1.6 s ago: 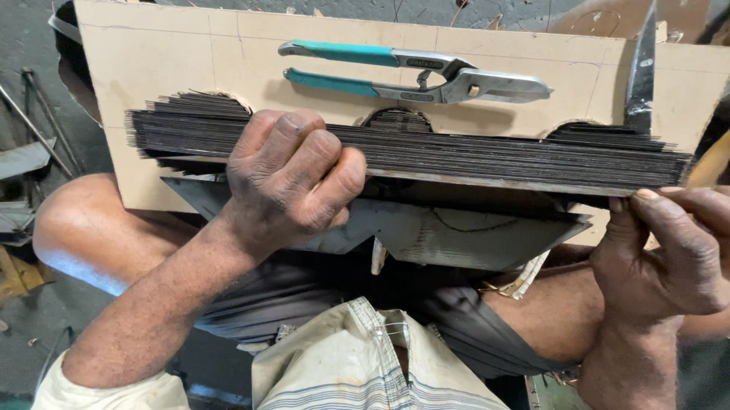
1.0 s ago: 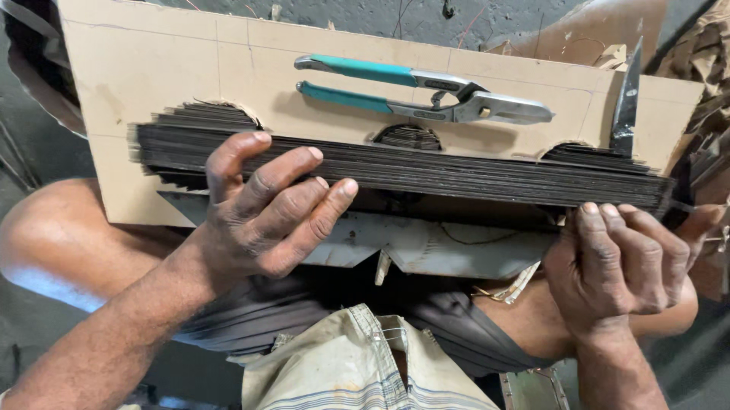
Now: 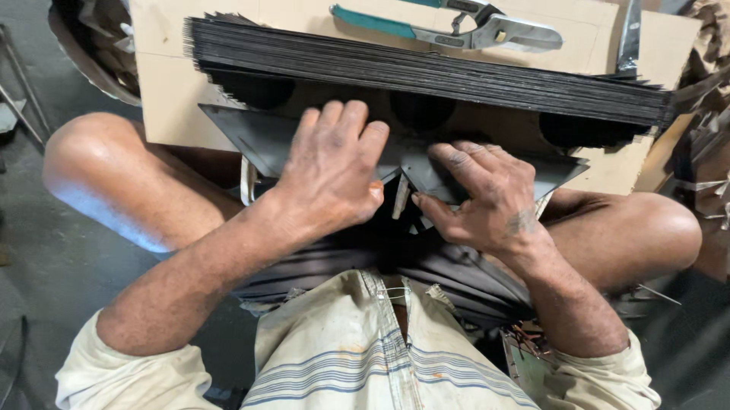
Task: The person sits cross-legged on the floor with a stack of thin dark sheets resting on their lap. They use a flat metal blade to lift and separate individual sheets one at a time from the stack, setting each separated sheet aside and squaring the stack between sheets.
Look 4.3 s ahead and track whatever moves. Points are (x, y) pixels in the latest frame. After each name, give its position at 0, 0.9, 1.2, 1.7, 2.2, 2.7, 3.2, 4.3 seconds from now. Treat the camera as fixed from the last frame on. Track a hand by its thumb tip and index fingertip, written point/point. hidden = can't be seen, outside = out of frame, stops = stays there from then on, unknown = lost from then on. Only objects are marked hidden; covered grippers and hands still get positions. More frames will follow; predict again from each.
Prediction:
thin gray notched metal sheet: (405, 154) (396, 159) (354, 124) (339, 83) (325, 80) (332, 88) (319, 101) (385, 113)
left hand: (372, 185)/(371, 146) (245, 131)/(228, 115) (219, 134)/(128, 69) (238, 110)/(164, 62) (232, 103)/(183, 78) (202, 106)/(160, 57) (125, 79)/(144, 92) (182, 80)/(160, 62)
right hand: (421, 200)/(436, 152) (444, 176)/(436, 152) (344, 135)/(324, 105) (321, 95)/(302, 57) (314, 99)/(282, 53) (306, 96)/(278, 45) (465, 141)/(468, 112) (490, 151)/(494, 117)

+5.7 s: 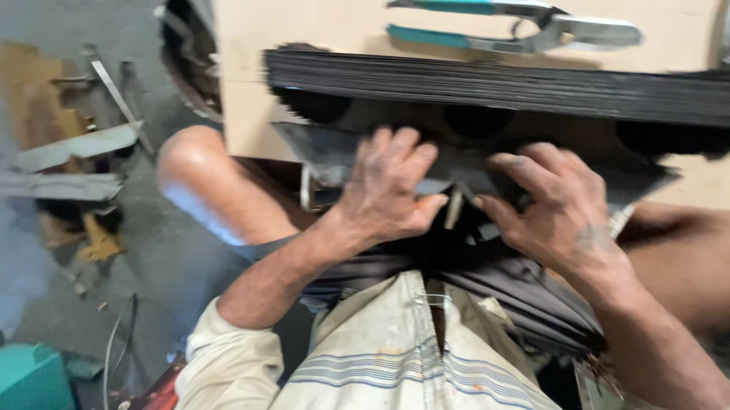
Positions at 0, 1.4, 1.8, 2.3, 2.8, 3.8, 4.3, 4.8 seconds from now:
thin gray notched metal sheet: (459, 167) (513, 161) (547, 121) (566, 130) (575, 124) (599, 129) (619, 122) (517, 120)
left hand: (439, 202)/(433, 151) (507, 167)/(536, 145) (616, 131)/(691, 91) (651, 130)/(726, 92) (667, 148)/outside (702, 146)/outside (641, 113)/(709, 83) (473, 100)/(496, 91)
right hand: (482, 202)/(495, 159) (657, 197)/(681, 190) (679, 173)/outside (681, 179)/(722, 165) (687, 176)/(708, 166) (697, 162)/(709, 157) outside outside

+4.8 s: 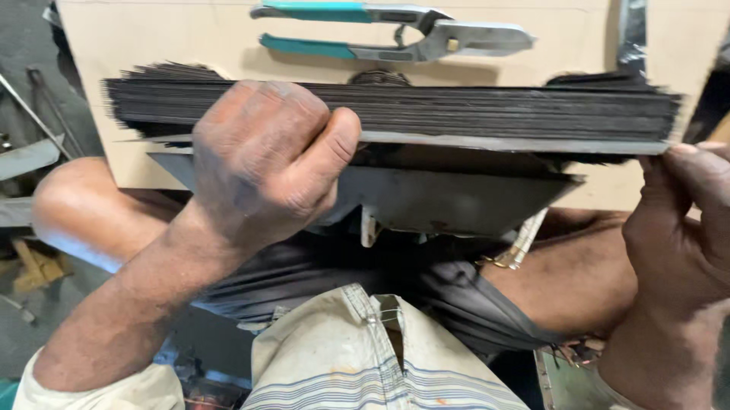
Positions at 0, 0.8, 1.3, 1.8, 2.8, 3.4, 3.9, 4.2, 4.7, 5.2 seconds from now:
thin gray notched metal sheet: (376, 189) (376, 189) (376, 189) (376, 189) (376, 189) (376, 189) (392, 157) (394, 156) (406, 156) (377, 159)
left hand: (328, 127)/(343, 120) (316, 129)/(326, 121) (321, 119)/(335, 112) (321, 120)/(355, 99) (292, 143)/(308, 126) (285, 134)/(305, 118) (340, 212)/(329, 160) (340, 207)/(327, 172) (357, 210)/(355, 142) (216, 175)/(190, 156)
right hand: (648, 180)/(666, 159) (625, 169)/(636, 161) (617, 155)/(631, 151) (627, 161)/(628, 154) (551, 153)/(558, 142) (469, 169)/(472, 167) (384, 213)/(394, 172) (388, 216)/(392, 171) (393, 214)/(395, 173) (423, 196)/(432, 169)

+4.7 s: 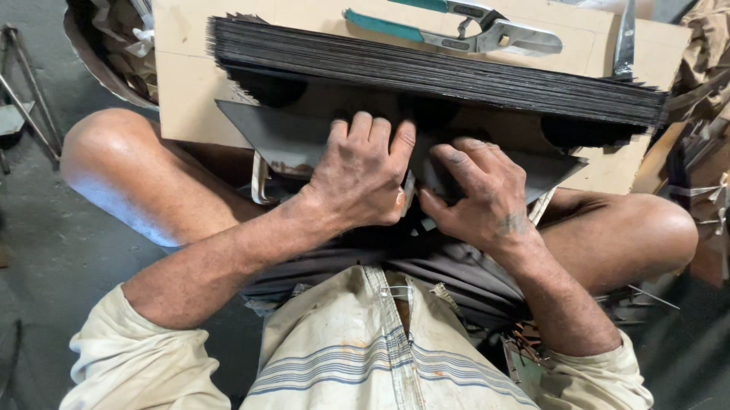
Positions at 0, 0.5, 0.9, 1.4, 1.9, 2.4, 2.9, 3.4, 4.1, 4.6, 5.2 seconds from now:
thin gray notched metal sheet: (416, 154) (387, 145) (416, 159) (353, 83) (340, 79) (321, 75) (366, 95) (356, 100) (386, 114) (397, 108) (411, 115)
left hand: (396, 184)/(406, 119) (296, 129)/(286, 104) (296, 147)/(275, 124) (255, 118)/(171, 68) (246, 110)/(194, 67) (214, 122)/(185, 57) (166, 70)/(192, 58) (153, 63)/(181, 56) (187, 84)/(167, 72) (188, 78)/(169, 67) (238, 78)/(166, 13)
right hand: (426, 190)/(437, 149) (462, 169)/(484, 138) (404, 177)/(388, 140) (327, 86)/(311, 56) (313, 89)/(294, 50) (290, 83)/(269, 48) (427, 122)/(421, 82) (505, 149)/(501, 127) (521, 147)/(515, 125) (507, 141)/(513, 122) (517, 154)/(506, 135)

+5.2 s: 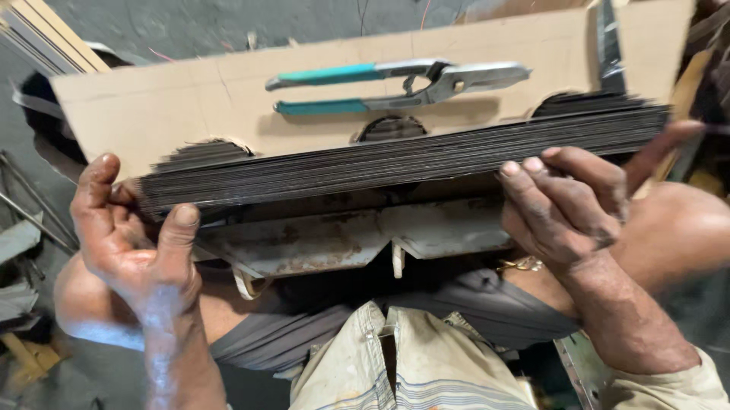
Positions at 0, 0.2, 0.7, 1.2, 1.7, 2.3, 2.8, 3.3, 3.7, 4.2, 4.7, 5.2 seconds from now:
thin gray notched metal sheet: (390, 225) (390, 225) (390, 225) (391, 213) (381, 214) (397, 228) (438, 192) (464, 178) (485, 175) (487, 176) (492, 174) (420, 172)
left hand: (196, 200)/(101, 165) (233, 201)/(213, 184) (274, 197)/(253, 198) (371, 258)/(352, 213) (364, 252)/(351, 203) (360, 253)/(344, 222) (511, 187)/(565, 150) (568, 167)/(632, 121) (596, 176)/(667, 125) (604, 173)/(661, 135) (506, 156)/(565, 124) (352, 186)/(368, 175)
right hand: (518, 186)/(501, 170) (544, 159)/(545, 153) (551, 156)/(551, 155) (414, 243)/(414, 205) (407, 239)/(393, 192) (564, 215)/(579, 206) (605, 180)/(649, 162) (597, 177)/(625, 153) (614, 175)/(620, 161) (602, 172)/(614, 164) (725, 181)/outside (627, 161)/(640, 161)

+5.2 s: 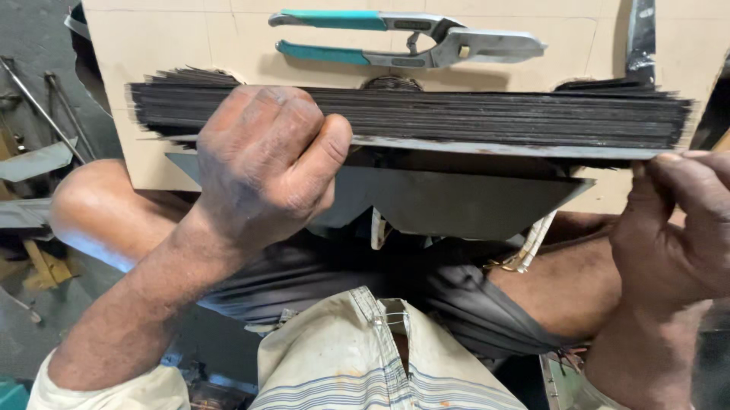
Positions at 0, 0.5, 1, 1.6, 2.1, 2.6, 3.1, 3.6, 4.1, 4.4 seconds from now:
thin gray notched metal sheet: (382, 191) (382, 191) (382, 191) (382, 191) (403, 169) (418, 166) (377, 169) (428, 185) (386, 151) (385, 155)
left hand: (322, 136)/(335, 123) (323, 126)/(347, 102) (300, 145)/(314, 136) (301, 133)/(314, 123) (352, 220)/(336, 171) (368, 211)/(355, 178) (238, 195)/(208, 171) (213, 191)/(151, 150) (199, 154)/(100, 121) (191, 148)/(107, 109)
right hand: (634, 174)/(646, 173) (627, 178)/(632, 166) (598, 159)/(603, 146) (571, 172)/(565, 165) (398, 224)/(408, 181) (404, 223)/(409, 176) (436, 201)/(452, 180) (316, 196)/(286, 172) (248, 139)/(214, 104) (242, 138)/(214, 104)

